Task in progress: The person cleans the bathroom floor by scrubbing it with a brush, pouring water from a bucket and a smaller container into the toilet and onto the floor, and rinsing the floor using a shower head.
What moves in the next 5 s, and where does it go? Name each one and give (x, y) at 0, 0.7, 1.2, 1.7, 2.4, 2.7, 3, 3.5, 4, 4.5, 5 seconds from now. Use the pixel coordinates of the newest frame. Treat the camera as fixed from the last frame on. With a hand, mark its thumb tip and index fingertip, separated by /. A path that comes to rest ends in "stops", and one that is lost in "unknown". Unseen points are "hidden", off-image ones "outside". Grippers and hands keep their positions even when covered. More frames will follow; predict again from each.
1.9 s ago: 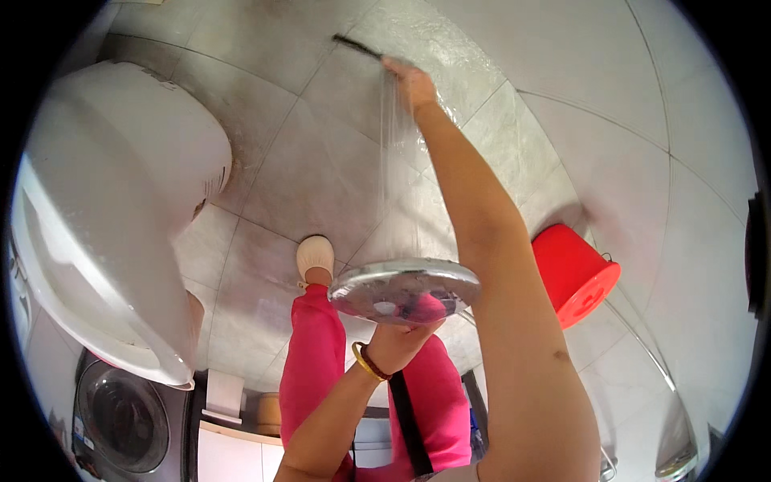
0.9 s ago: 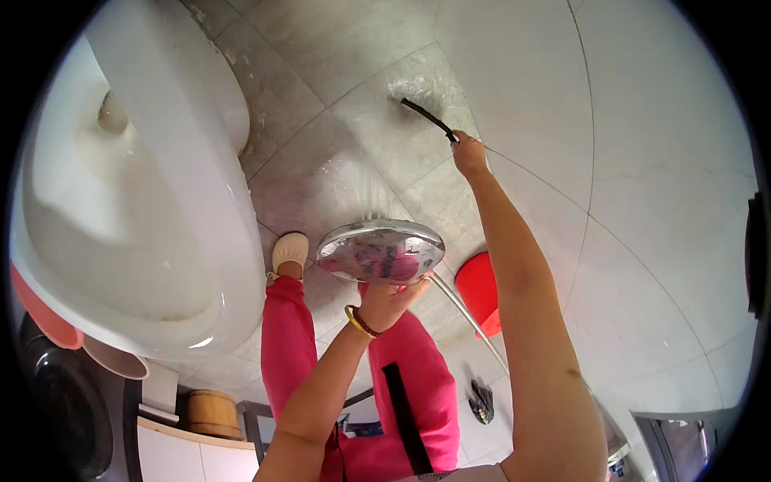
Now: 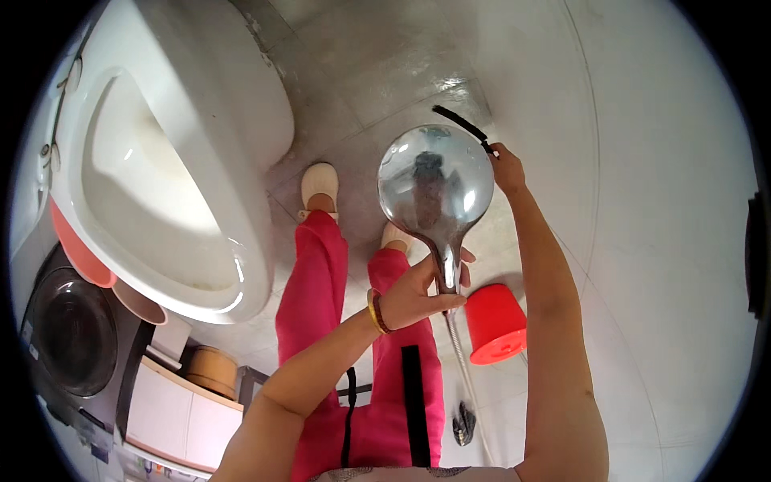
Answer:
chrome shower head: (435, 183) (440, 253) (432, 301) (425, 268) (427, 244) (436, 244) (436, 234) (459, 244) (487, 253) (491, 253) (500, 249)
black scrub brush: (470, 128) (455, 128) (470, 51) (463, 32) (347, 22) outside (330, 27) outside outside outside (364, 19)
left hand: (461, 299)/(467, 262) (463, 296)/(465, 286) (443, 327)/(456, 311) (454, 302)/(459, 283) (454, 291)/(457, 273) (456, 287)/(459, 272) (457, 280)/(459, 264) (467, 290)/(471, 267) (486, 291)/(488, 269) (487, 291)/(489, 267) (493, 282)/(492, 261)
right hand: (487, 151)/(490, 147) (475, 146)/(480, 146) (471, 74)/(472, 83) (462, 53)/(467, 59) (388, 7)/(392, 7) outside (369, 12)/(379, 14) (433, 8)/(439, 10) outside (455, 6)/(457, 8) (398, 20)/(400, 20)

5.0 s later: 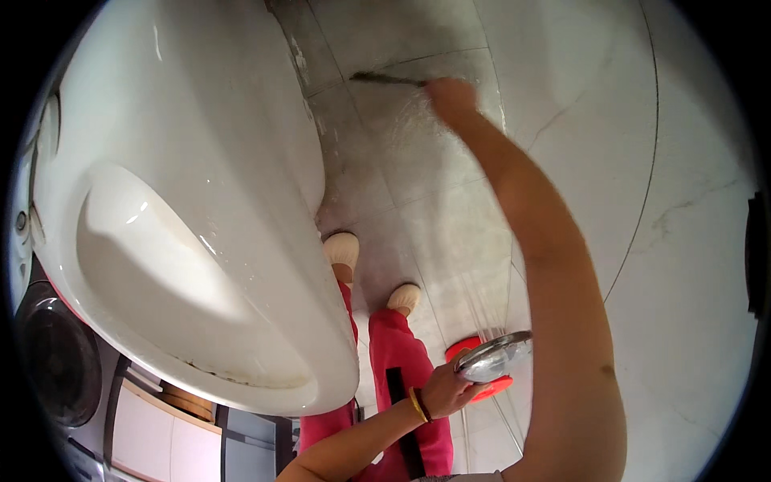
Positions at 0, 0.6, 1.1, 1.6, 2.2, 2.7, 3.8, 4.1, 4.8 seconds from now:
chrome shower head: (496, 355) (469, 350) (474, 349) (480, 342) (474, 338) (468, 342) (467, 332) stops
black scrub brush: (398, 80) (332, 67) (342, 91) (359, 82) (427, 26) outside (425, 12) (446, 7) (494, 83)
left hand: (487, 381)/(488, 365) (474, 371)/(466, 366) (473, 369)/(467, 356) (477, 369)/(472, 363) (478, 370)/(469, 360) (481, 372)/(473, 364) (472, 371)/(462, 363) stops
right hand: (435, 91)/(434, 88) (356, 90)/(358, 88) (368, 106)/(371, 105) (383, 104)/(391, 105) (441, 51)/(445, 56) (413, 29)/(421, 36) (449, 38)/(454, 39) (454, 34)/(456, 37) (496, 109)/(498, 118)

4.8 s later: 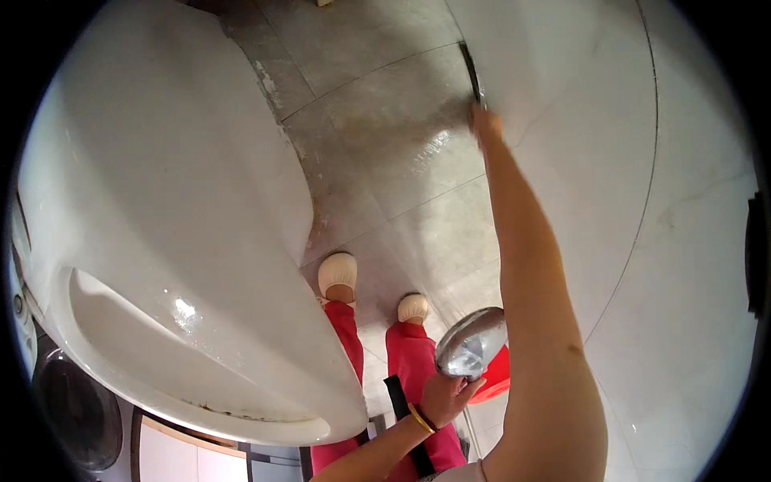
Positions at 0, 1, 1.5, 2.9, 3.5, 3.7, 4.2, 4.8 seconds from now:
chrome shower head: (472, 342) (435, 363) (390, 403) (373, 394) (362, 417) (357, 426) (337, 433) (320, 427)
black scrub brush: (473, 80) (363, 214) (275, 231) (336, 247) (412, 274) (392, 258) (321, 230) (348, 228)
left hand: (489, 379)/(479, 375) (466, 395)/(466, 379) (449, 409)/(451, 391) (410, 411)/(412, 399) (383, 432)/(382, 427) (375, 437)/(374, 431) (343, 445)/(338, 430) (326, 443)/(326, 439)
right hand: (479, 106)/(481, 115) (376, 210)/(375, 207) (313, 265)/(311, 263) (348, 254)/(354, 250) (413, 281)/(422, 272) (409, 268)/(423, 255) (335, 246)/(354, 239) (346, 245)/(367, 241)

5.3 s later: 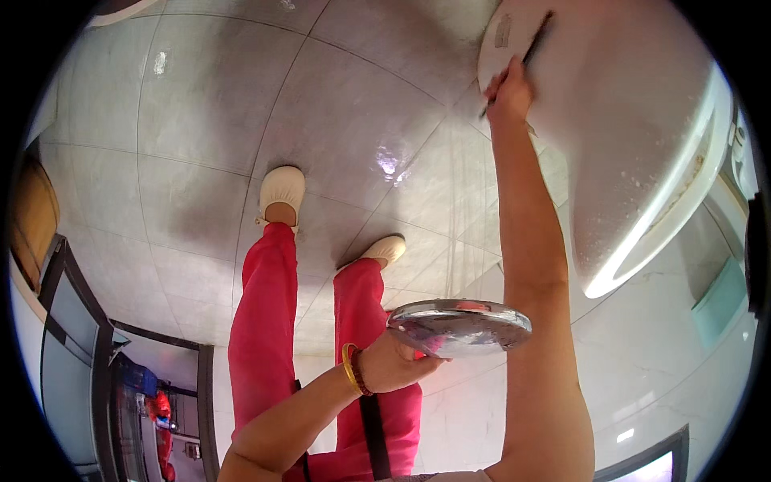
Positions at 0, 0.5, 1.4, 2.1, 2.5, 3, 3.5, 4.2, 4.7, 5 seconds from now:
chrome shower head: (459, 327) (475, 355) (496, 326) (439, 298) (444, 289) (445, 289) (454, 289) (453, 296) (469, 315) (461, 298)
black scrub brush: (531, 51) (482, 120) (518, 65) (477, 15) (461, 44) (504, 103) (503, 94) (477, 89) (526, 99) (488, 63)
left hand: (440, 358)/(448, 345) (431, 371)/(448, 357) (461, 371)/(475, 358) (431, 355)/(442, 337) (435, 348)/(442, 333) (441, 349)/(446, 334) (436, 347)/(443, 326) (443, 350)/(450, 329) (455, 359)/(464, 343) (451, 350)/(459, 337)
right hand: (514, 56)/(504, 73) (466, 127)/(460, 144) (504, 73)/(509, 77) (497, 32)/(505, 21) (475, 63)/(484, 55) (493, 112)/(475, 125) (480, 102)/(469, 117) (467, 99)/(456, 115) (514, 105)/(498, 121) (480, 72)/(479, 92)

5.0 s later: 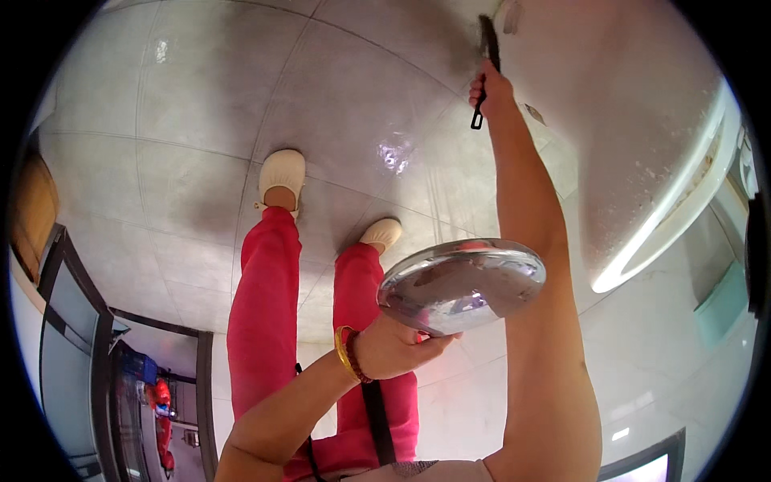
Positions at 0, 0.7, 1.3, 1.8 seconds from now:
chrome shower head: (461, 286) (485, 301) (497, 334) (481, 329)
black scrub brush: (492, 53) (501, 80) (507, 61) (472, 112)
left hand: (450, 339)/(459, 326) (458, 338)/(470, 317) (446, 359)/(464, 338) (447, 351)/(460, 338)
right hand: (483, 62)/(482, 82) (496, 86)/(490, 109) (496, 70)/(490, 92) (491, 108)/(482, 123)

